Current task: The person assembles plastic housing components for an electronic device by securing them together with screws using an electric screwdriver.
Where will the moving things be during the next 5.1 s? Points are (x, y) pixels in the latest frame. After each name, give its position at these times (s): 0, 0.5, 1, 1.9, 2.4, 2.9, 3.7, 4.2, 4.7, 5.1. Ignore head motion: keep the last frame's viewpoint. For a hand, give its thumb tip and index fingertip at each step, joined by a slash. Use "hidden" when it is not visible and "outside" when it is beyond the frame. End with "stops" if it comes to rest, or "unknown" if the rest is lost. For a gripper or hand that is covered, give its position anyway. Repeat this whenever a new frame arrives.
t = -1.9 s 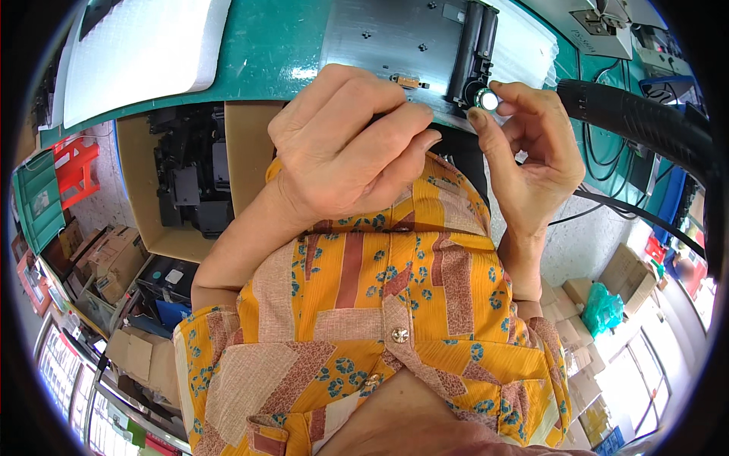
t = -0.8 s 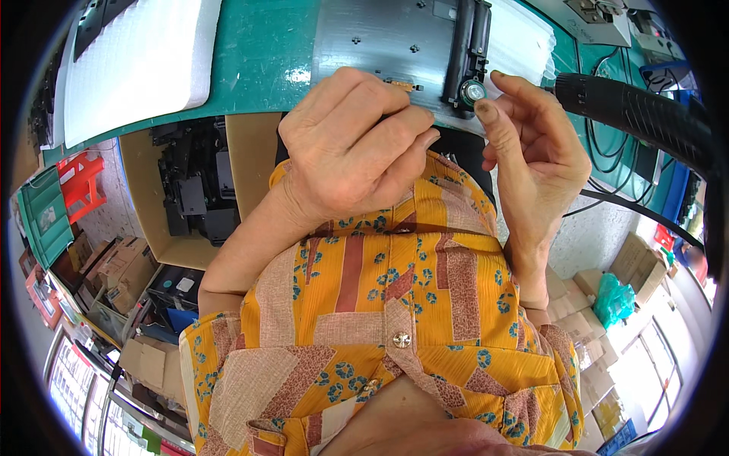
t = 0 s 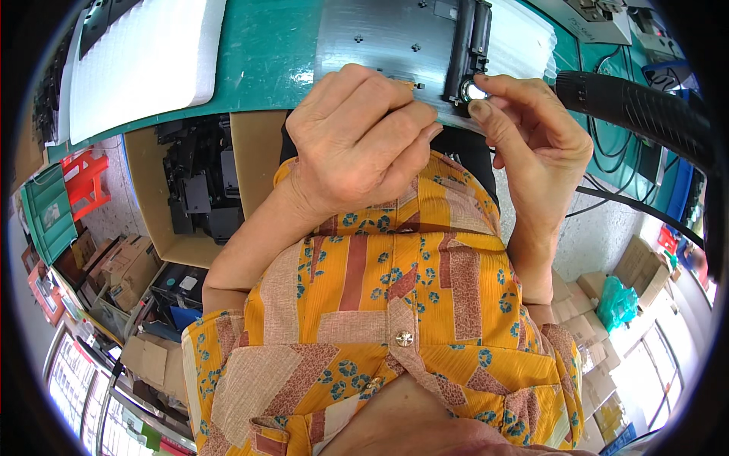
left hand: (417, 119)/(425, 112) (418, 120)/(426, 113) (432, 93)/(449, 85) (429, 94)/(449, 84) (426, 92)/(454, 84) (434, 92)/(456, 84) (485, 87)/(477, 74) (452, 94)/(453, 81) (418, 101)/(448, 95) (420, 101)/(450, 90)
right hand: (475, 110)/(481, 85) (479, 121)/(484, 91) (506, 125)/(512, 108) (479, 104)/(483, 87) (483, 98)/(482, 82) (483, 107)/(490, 93) (485, 105)/(489, 95) (481, 106)/(488, 95) (502, 119)/(509, 106) (489, 113)/(489, 91)

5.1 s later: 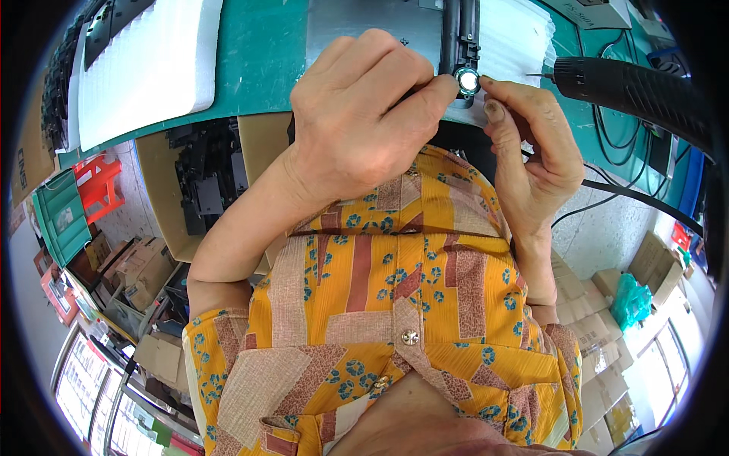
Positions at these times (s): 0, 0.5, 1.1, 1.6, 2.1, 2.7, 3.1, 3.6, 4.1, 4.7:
small round green and silver component: (468, 81) (468, 79) (469, 79) (468, 81) (481, 87) (477, 90) (484, 92) (483, 91) (484, 88) (482, 84)
black electric screwdriver: (638, 92) (638, 92) (638, 92) (679, 117) hidden hidden hidden hidden hidden (632, 88)
small silver screw: hidden hidden hidden hidden hidden hidden hidden hidden outside (474, 63)
left hand: (421, 96)/(449, 83) (421, 99)/(457, 79) (421, 96)/(458, 76) (416, 114)/(464, 92) (437, 118)/(476, 93) (438, 126)/(474, 95) (442, 132)/(476, 97) (447, 134)/(478, 98) (442, 129)/(477, 95) (442, 115)/(481, 95)
right hand: (492, 106)/(490, 83) (494, 110)/(484, 83) (580, 156)/(608, 139) (643, 92)/(659, 66) unknown

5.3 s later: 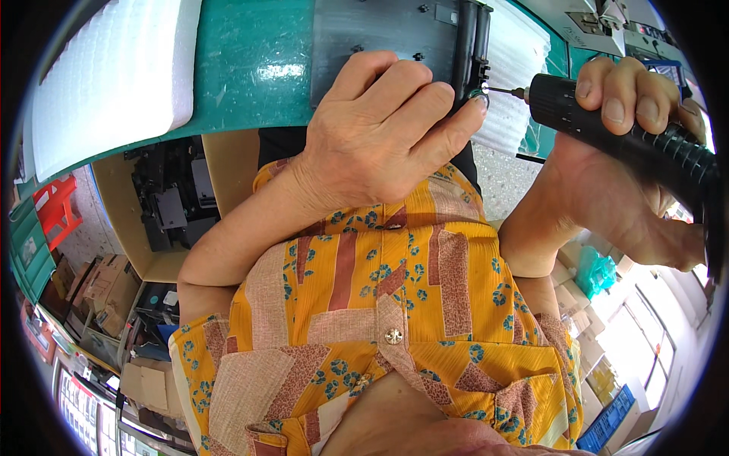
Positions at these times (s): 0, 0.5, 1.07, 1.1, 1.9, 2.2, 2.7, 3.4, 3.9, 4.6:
small round green and silver component: (478, 99) (478, 100) (479, 99) (480, 100) (477, 103) (480, 107) (484, 109) (487, 90) (476, 92) (487, 78)
black electric screwdriver: (630, 138) (630, 136) (631, 136) (632, 137) hidden hidden hidden (648, 179) (615, 157) (625, 177)
small silver screw: (485, 89) (483, 90) (481, 87) (481, 88) hidden hidden hidden hidden hidden (487, 64)
small silver screw: hidden hidden hidden hidden hidden hidden hidden (508, 119) (480, 108) (480, 116)
left hand: (436, 128)/(480, 110) (436, 132)/(478, 110) (432, 139)/(476, 110) (432, 140)/(476, 110) (438, 139)/(473, 111) (441, 146)/(475, 115) (445, 152)/(480, 119) (427, 110)/(480, 94) (442, 85)/(482, 75) (456, 138)/(463, 119)
right hand: (682, 300)/(684, 136) (677, 311)/(687, 158) (669, 327)/(677, 127) (666, 334)/(676, 125) unknown

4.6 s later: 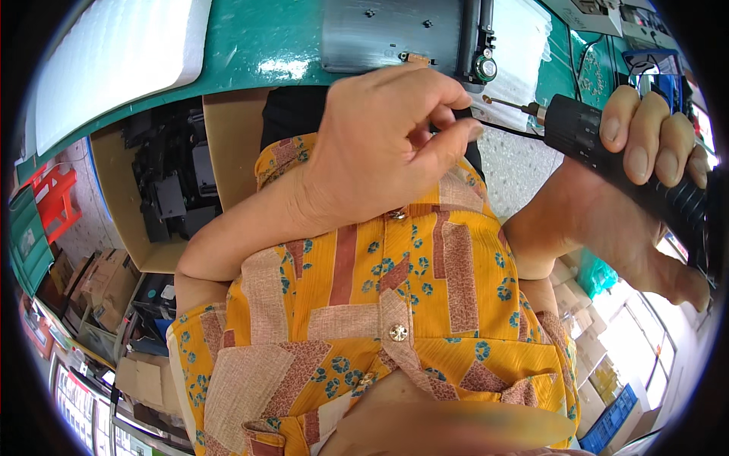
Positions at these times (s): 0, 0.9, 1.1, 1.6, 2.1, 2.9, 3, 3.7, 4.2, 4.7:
small round green and silver component: (486, 68) (486, 68) (486, 68) (486, 68) (486, 68) (492, 69) (492, 68) (487, 73) (558, 126) (558, 126)
black electric screwdriver: (641, 171) (634, 187) (635, 191) (633, 179) (642, 158) (632, 144) (632, 146) (639, 179) (656, 180) (663, 199)
small silver screw: (486, 99) (478, 112) (479, 117) (480, 123) (509, 88) (490, 79) (489, 79) (478, 85) (483, 61) (483, 61)
left hand: (460, 125)/(467, 104) (465, 120)/(481, 106) (467, 122)/(482, 111) (473, 127)/(486, 114) (443, 78)/(478, 79) (456, 56)/(490, 47) (453, 69)/(490, 51) (465, 58)/(490, 47) (411, 52)/(446, 36) (415, 67)/(447, 36)
right hand: (666, 343)/(694, 190) (659, 357)/(692, 205) (656, 359)/(692, 212) (645, 363)/(689, 202) (673, 305)/(690, 185) (667, 314)/(685, 175) (662, 324)/(692, 179) (640, 356)/(687, 189) (640, 283)/(659, 129) (671, 239)/(677, 175)

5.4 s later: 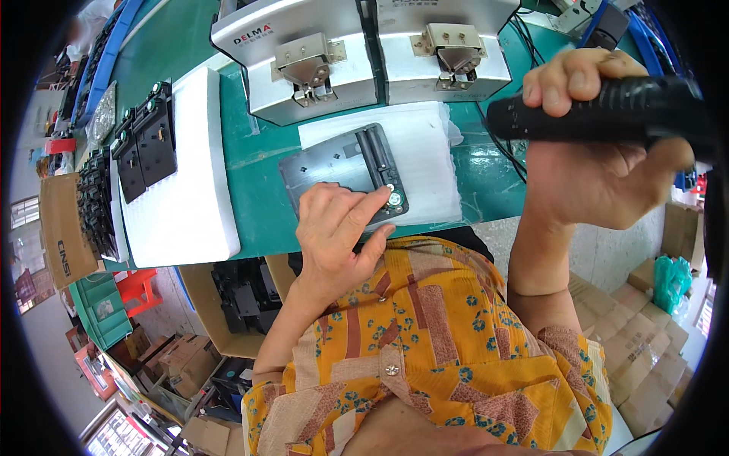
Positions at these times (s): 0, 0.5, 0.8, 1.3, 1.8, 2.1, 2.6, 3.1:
black electric screwdriver: (598, 114) (620, 157) (605, 191) (603, 234) (623, 269) (600, 229) (615, 242) (619, 253)
left hand: (382, 226)/(382, 197) (351, 161)/(344, 141) (358, 190)/(355, 163) (359, 213)/(354, 195) (357, 236)/(351, 207) (354, 236)/(348, 205) (350, 223)/(346, 204) (356, 227)/(347, 208)
right hand: (687, 186)/(605, 52) (613, 330)/(613, 131) (537, 366)/(592, 159) (520, 406)/(600, 200) (575, 444)/(650, 244) (539, 431)/(636, 205) outside/(657, 222) outside/(664, 231)

